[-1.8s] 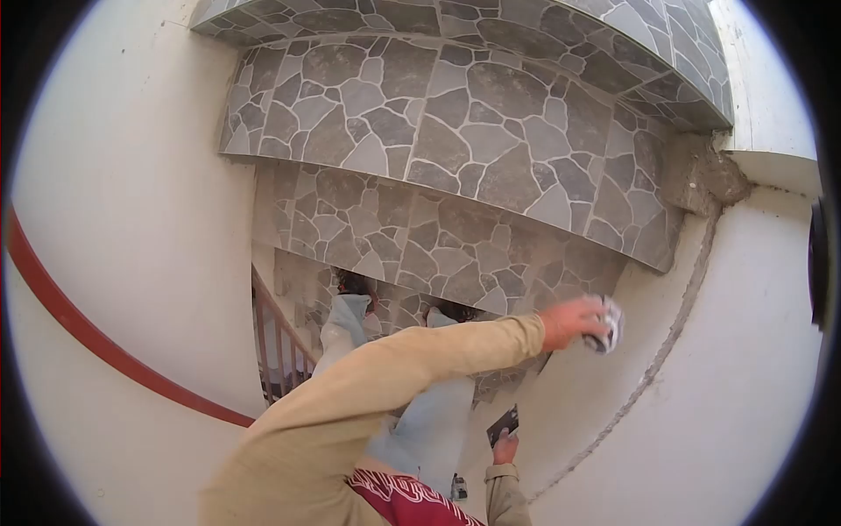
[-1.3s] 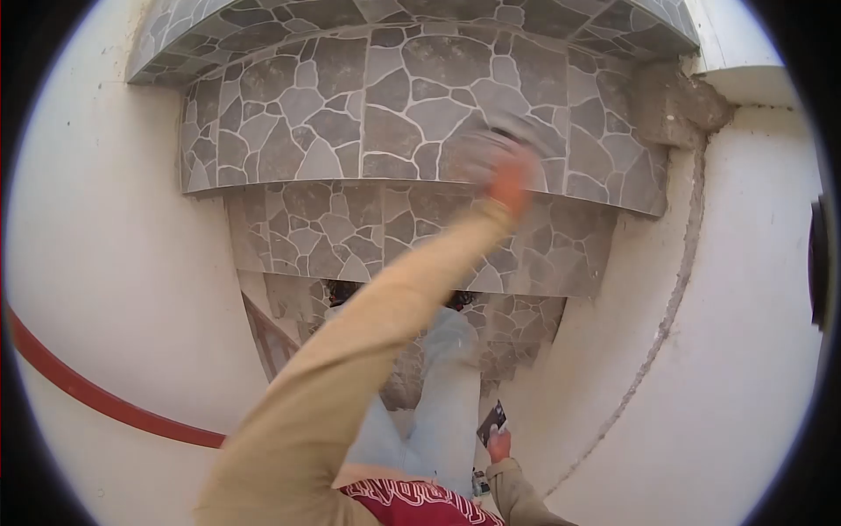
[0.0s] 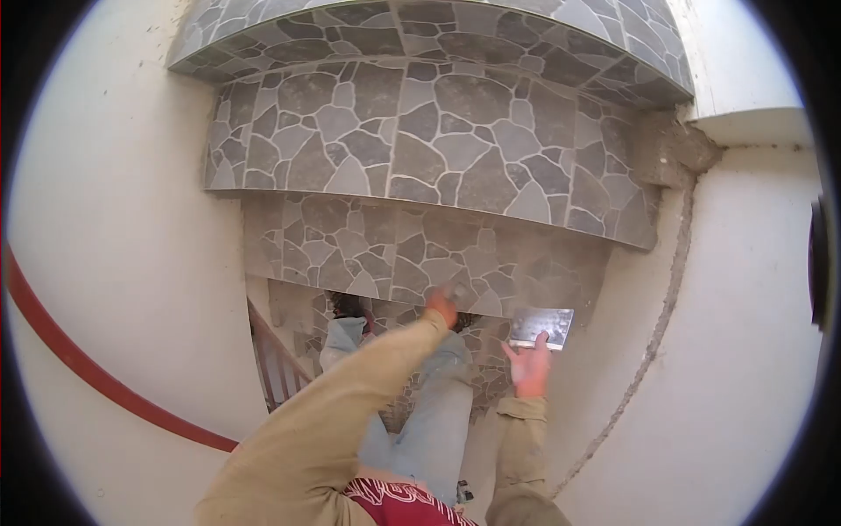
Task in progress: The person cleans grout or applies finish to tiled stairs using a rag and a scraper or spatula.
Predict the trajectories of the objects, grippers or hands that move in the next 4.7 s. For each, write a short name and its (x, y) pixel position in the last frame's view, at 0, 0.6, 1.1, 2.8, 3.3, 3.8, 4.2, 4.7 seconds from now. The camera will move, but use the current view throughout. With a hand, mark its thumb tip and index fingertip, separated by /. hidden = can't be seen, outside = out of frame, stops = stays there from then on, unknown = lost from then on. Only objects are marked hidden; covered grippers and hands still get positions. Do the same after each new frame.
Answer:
black and white striped rag: (455, 295) (296, 155) (375, 65) (586, 168) (339, 80) (536, 149) (358, 68) (543, 183)
metal scraper with white grip: (540, 329) (434, 354) (431, 366) (540, 344) (506, 365) (515, 346) (505, 335) (511, 343)
left hand: (472, 318)/(482, 310) (300, 178)/(295, 152) (388, 84)/(381, 66) (579, 166)/(591, 159) (328, 100)/(335, 88) (514, 137)/(536, 145) (361, 77)/(365, 63) (525, 167)/(543, 174)
right hand: (538, 332)/(529, 326) (435, 354)/(428, 367) (435, 365)/(428, 371) (546, 354)/(542, 345) (512, 371)/(508, 368) (520, 351)/(513, 352) (511, 338)/(505, 339) (519, 346)/(511, 344)

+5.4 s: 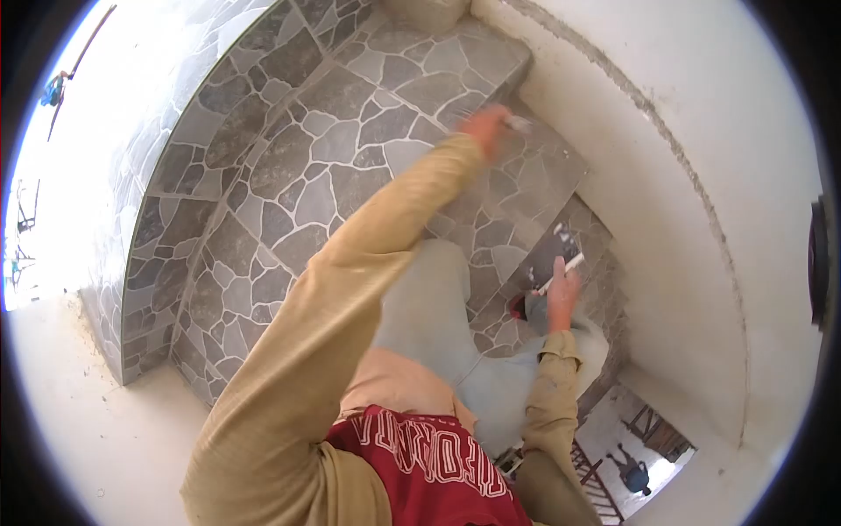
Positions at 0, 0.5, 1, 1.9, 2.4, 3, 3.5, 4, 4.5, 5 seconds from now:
black and white striped rag: (511, 125) (207, 227) (310, 90) (262, 152) (532, 111) (210, 258) (536, 149) (332, 73) (391, 12) (396, 19)
metal scraper with white grip: (556, 258) (541, 264) (538, 244) (542, 248) (550, 243) (536, 259) (547, 253) (539, 243) (541, 243) (537, 237)
left hand: (502, 137)/(503, 126) (208, 236)/(202, 230) (323, 86)/(315, 76) (273, 150)/(266, 137) (529, 130)/(539, 119) (233, 250)/(223, 234) (501, 168)/(532, 149) (333, 97)/(322, 73) (379, 27)/(391, 11) (400, 30)/(401, 15)
right hand: (561, 254)/(553, 269) (547, 260)/(546, 263) (550, 241)/(545, 248) (553, 247)/(545, 255) (559, 241)/(552, 254) (543, 250)/(541, 256) (552, 249)/(549, 260) (546, 247)/(540, 260) (547, 246)/(540, 258) (544, 240)/(538, 254)

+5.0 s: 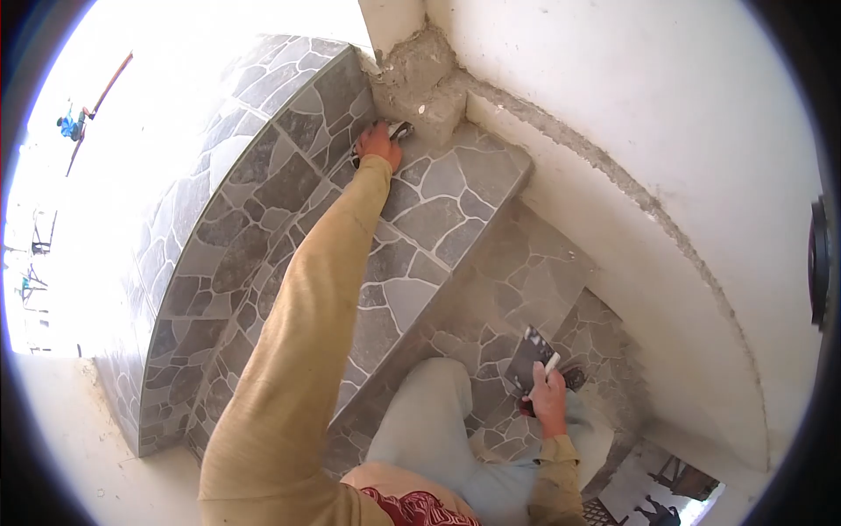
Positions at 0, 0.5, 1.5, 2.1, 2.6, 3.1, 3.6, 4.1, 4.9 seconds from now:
black and white striped rag: (388, 135) (334, 180) (370, 200) (400, 172) (529, 328) (477, 322) (359, 184) (473, 250) (493, 286)
metal scraper with white grip: (532, 360) (544, 375) (536, 366) (537, 366) (553, 369) (539, 367) (543, 373) (540, 369) (553, 374)
left hand: (392, 148)/(392, 130) (336, 193)/(350, 171) (360, 223)/(373, 199) (376, 173)/(390, 156) (498, 322)/(525, 308) (448, 322)/(470, 312) (370, 204)/(366, 177) (450, 217)/(454, 204) (493, 312)/(492, 298)
right hand: (539, 365)/(534, 375) (548, 375)/(543, 388) (540, 370)/(538, 385) (544, 366)/(541, 380) (557, 371)/(552, 386) (544, 368)/(541, 379) (549, 376)/(543, 388) (545, 372)/(538, 381) (558, 374)/(551, 388)

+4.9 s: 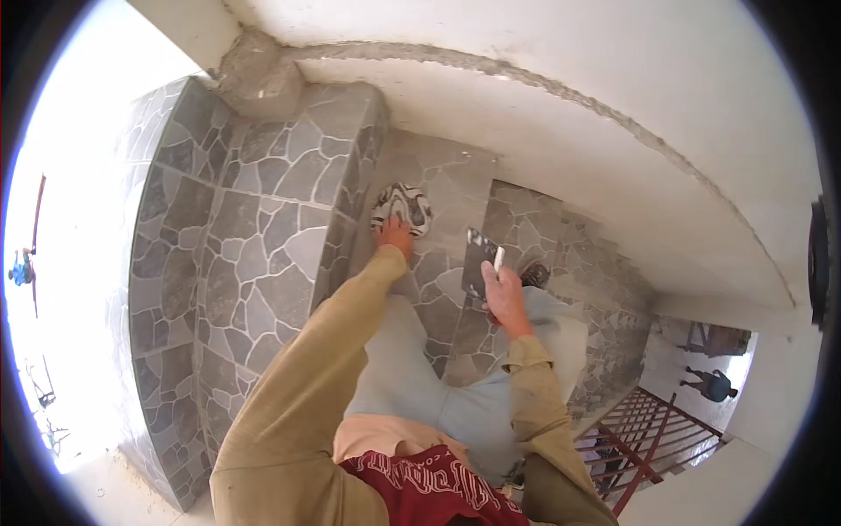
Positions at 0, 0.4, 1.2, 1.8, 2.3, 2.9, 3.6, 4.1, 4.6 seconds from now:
black and white striped rag: (401, 212) (427, 164) (288, 189) (324, 101) (296, 164) (417, 158) (219, 197) (263, 155) (512, 263)
metal scraper with white grip: (482, 264) (493, 258) (486, 264) (476, 261) (477, 265) (463, 258) (481, 268) (495, 271) hidden
left hand: (412, 234)/(405, 222) (429, 168)/(437, 165) (284, 196)/(261, 178) (339, 97)/(315, 85) (309, 164)/(308, 142) (401, 152)/(418, 137) (241, 175)/(243, 166) (277, 168)/(277, 151) (514, 247)/(521, 238)
right hand: (484, 262)/(490, 281) (495, 256)/(493, 271) (488, 261)/(491, 276) (480, 256)/(483, 274) (485, 261)/(488, 278) (468, 255)/(474, 273) (484, 265)/(489, 278) (498, 269)/(500, 280) (529, 256)/(519, 253)

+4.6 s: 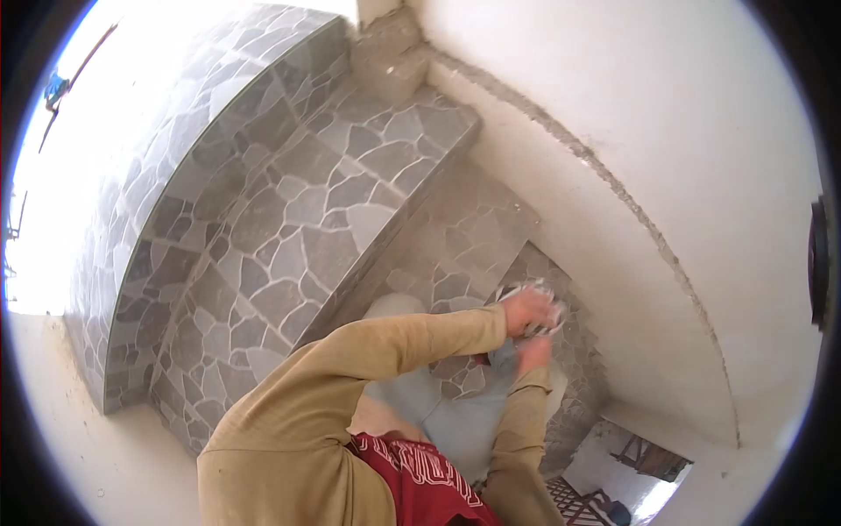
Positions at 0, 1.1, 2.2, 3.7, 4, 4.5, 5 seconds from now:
black and white striped rag: (535, 308) (362, 143) (360, 147) (368, 144) stops
metal scraper with white grip: hidden (495, 235) (431, 224) (437, 203) (444, 198) (444, 194) (444, 188)
left hand: (541, 296)/(550, 291) (353, 149)/(369, 126) (372, 140)/(380, 129) stops
right hand: (543, 310)/(535, 304) (484, 248)/(480, 250) (420, 226)/(423, 225) (441, 190)/(443, 186) (448, 186)/(449, 185) (446, 186)/(446, 186) (441, 187)/(441, 187)

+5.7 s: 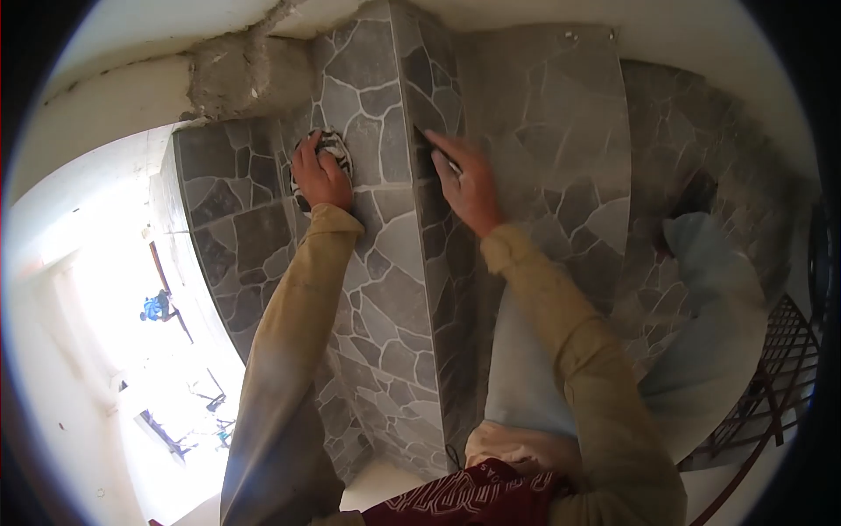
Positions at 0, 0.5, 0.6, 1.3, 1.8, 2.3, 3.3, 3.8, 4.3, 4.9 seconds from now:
metal scraper with white grip: (439, 151) (432, 161) (432, 158) (436, 163) (417, 69) (417, 73) (434, 189) (437, 191) (450, 173) (437, 161)
right hand: (443, 167)/(434, 141) (444, 174)/(429, 140) (444, 175)/(427, 141) (444, 166)/(427, 134) (433, 103)/(417, 69) (430, 88)/(415, 56) (427, 193)/(435, 193) (424, 159)/(436, 163) (448, 179)/(454, 175) (430, 172)/(445, 183)

